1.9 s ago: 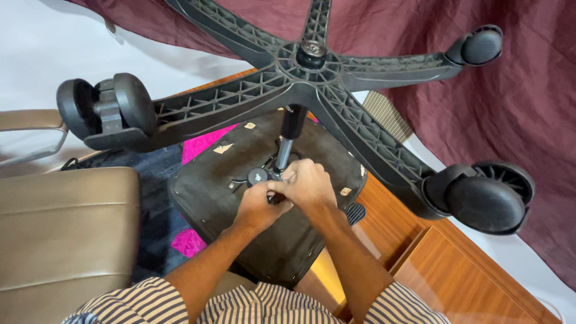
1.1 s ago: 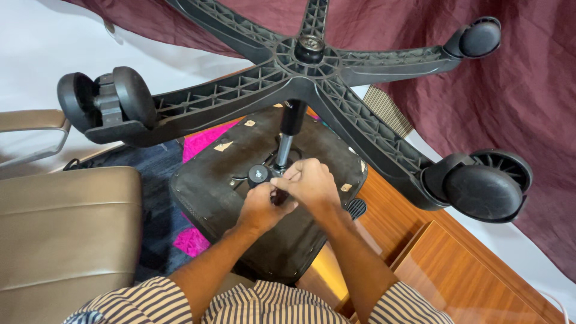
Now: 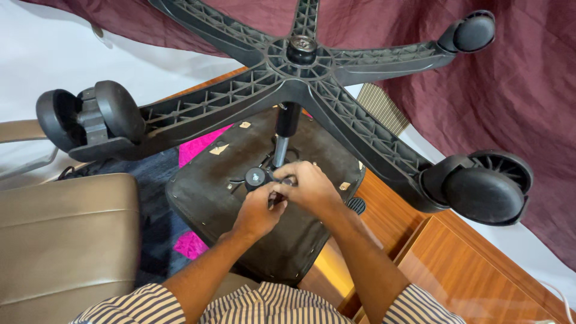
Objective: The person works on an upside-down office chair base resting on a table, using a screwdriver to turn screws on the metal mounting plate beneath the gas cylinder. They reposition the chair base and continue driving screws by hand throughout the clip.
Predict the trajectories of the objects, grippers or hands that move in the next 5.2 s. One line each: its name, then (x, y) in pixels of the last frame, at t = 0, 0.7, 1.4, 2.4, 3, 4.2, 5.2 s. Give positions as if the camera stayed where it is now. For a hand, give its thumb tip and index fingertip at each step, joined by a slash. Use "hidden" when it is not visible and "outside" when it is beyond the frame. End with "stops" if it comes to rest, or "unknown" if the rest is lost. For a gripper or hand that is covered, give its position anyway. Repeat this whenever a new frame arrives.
right hand: (271, 189)/(276, 177) (277, 187)/(297, 184) (285, 189)/(285, 177) (280, 186)/(273, 176) (271, 186)/(280, 183) (280, 184)/(287, 178) (287, 195)/(279, 182)

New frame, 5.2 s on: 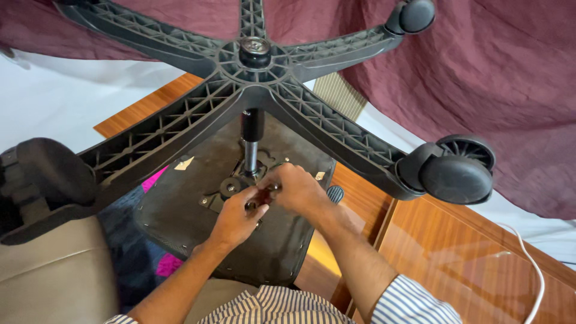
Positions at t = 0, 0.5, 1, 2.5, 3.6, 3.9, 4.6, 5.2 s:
black office chair: (253, 129) (253, 129) (253, 129) (249, 128) (269, 130) (263, 126) (265, 127) (264, 122)
screwdriver: (264, 194) (263, 195) hidden (282, 208) (234, 134) (267, 136) (288, 247) (273, 213)
left hand: (268, 207)/(267, 194) (270, 205)/(263, 195) (270, 239)/(260, 211) (265, 227)/(254, 208) (265, 198)/(260, 190) (259, 202)/(250, 189) (260, 256)/(247, 229) (230, 244)/(215, 242)
right hand: (272, 195)/(261, 183) (266, 193)/(259, 185) (260, 214)/(270, 182) (278, 219)/(279, 212) (213, 142)/(234, 92) (246, 142)/(253, 109) (275, 249)/(275, 233) (267, 220)/(268, 209)

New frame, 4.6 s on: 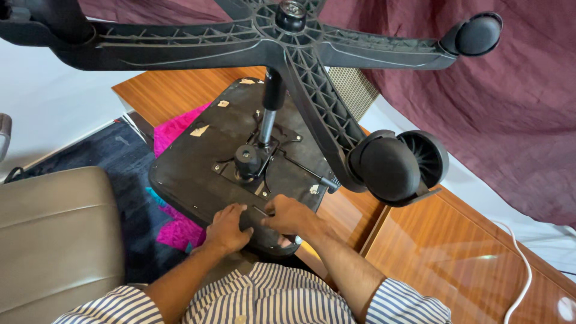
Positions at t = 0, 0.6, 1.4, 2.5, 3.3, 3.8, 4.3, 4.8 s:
screwdriver: (279, 226) (269, 189) (274, 176) (277, 174) (286, 172) stops
left hand: (251, 232)/(243, 206) (225, 218)/(211, 214) (239, 228)/(232, 240) (279, 201)/(277, 177) (265, 197)/(270, 169) (262, 201)/(270, 174) (259, 202)/(266, 176) (262, 198)/(269, 172)
right hand: (266, 224)/(269, 211) (262, 195)/(265, 185) (266, 184)/(275, 168) (274, 175)/(280, 163) (287, 169)/(295, 156) (285, 172)/(291, 158) (283, 174)/(289, 161) (283, 175)/(288, 162)

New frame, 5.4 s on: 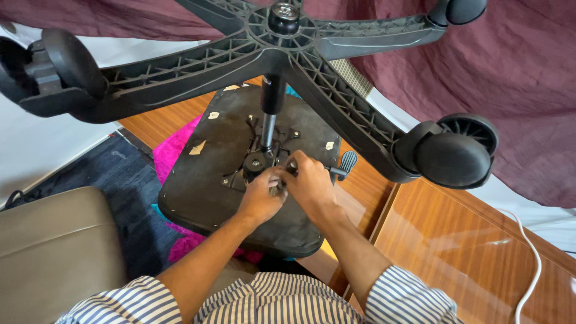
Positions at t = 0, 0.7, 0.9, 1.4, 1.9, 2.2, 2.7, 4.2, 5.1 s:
left hand: (286, 191)/(283, 169) (290, 185)/(283, 176) (290, 185)/(290, 178) (291, 181)/(293, 165) (292, 184)/(288, 171) (294, 185)/(295, 170) (295, 186)/(290, 175) (292, 185)/(296, 169) (298, 181)/(294, 169)
right hand: (281, 172)/(292, 165) (280, 162)/(296, 164) (277, 169)/(279, 155) (277, 166)/(279, 158) (278, 165)/(289, 163) stops

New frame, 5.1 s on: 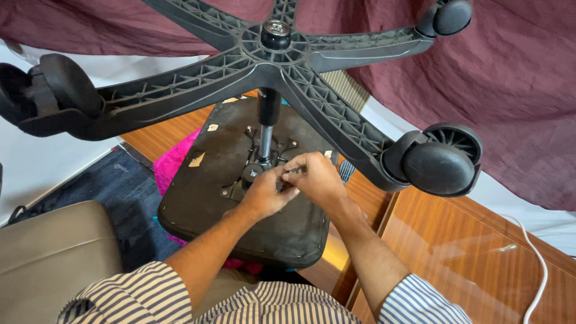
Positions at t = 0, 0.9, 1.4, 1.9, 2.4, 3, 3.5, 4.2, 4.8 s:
left hand: (299, 188)/(294, 177) (295, 185)/(287, 175) (296, 187)/(292, 181) (291, 189)/(288, 183) (292, 186)/(285, 180) (292, 184)/(291, 171) (295, 186)/(288, 170) (290, 184)/(288, 170) (287, 185)/(284, 175)
right hand: (284, 177)/(285, 171) (282, 175)/(292, 172) (278, 174)/(292, 169) (280, 174)/(284, 163) (283, 174)/(285, 166) (281, 171)/(280, 166) (281, 171)/(280, 165) (276, 173)/(276, 166) (274, 174)/(273, 168)

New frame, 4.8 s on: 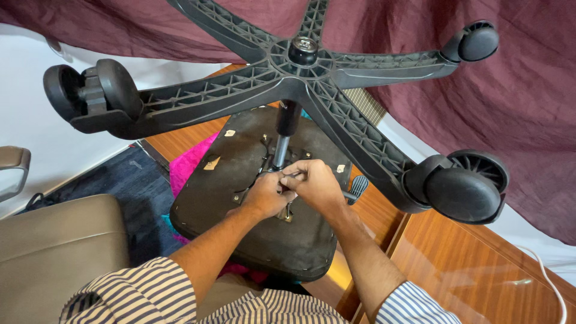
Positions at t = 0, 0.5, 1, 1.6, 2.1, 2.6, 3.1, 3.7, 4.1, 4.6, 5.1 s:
right hand: (284, 181)/(283, 176) (283, 181)/(283, 176) (283, 179)/(294, 176) (287, 179)/(296, 169) (290, 181)/(290, 169) (285, 179)/(288, 176) (291, 179)/(295, 176) (299, 179)/(288, 172) (291, 179)/(294, 175) (282, 179)/(289, 173) (285, 180)/(290, 176)

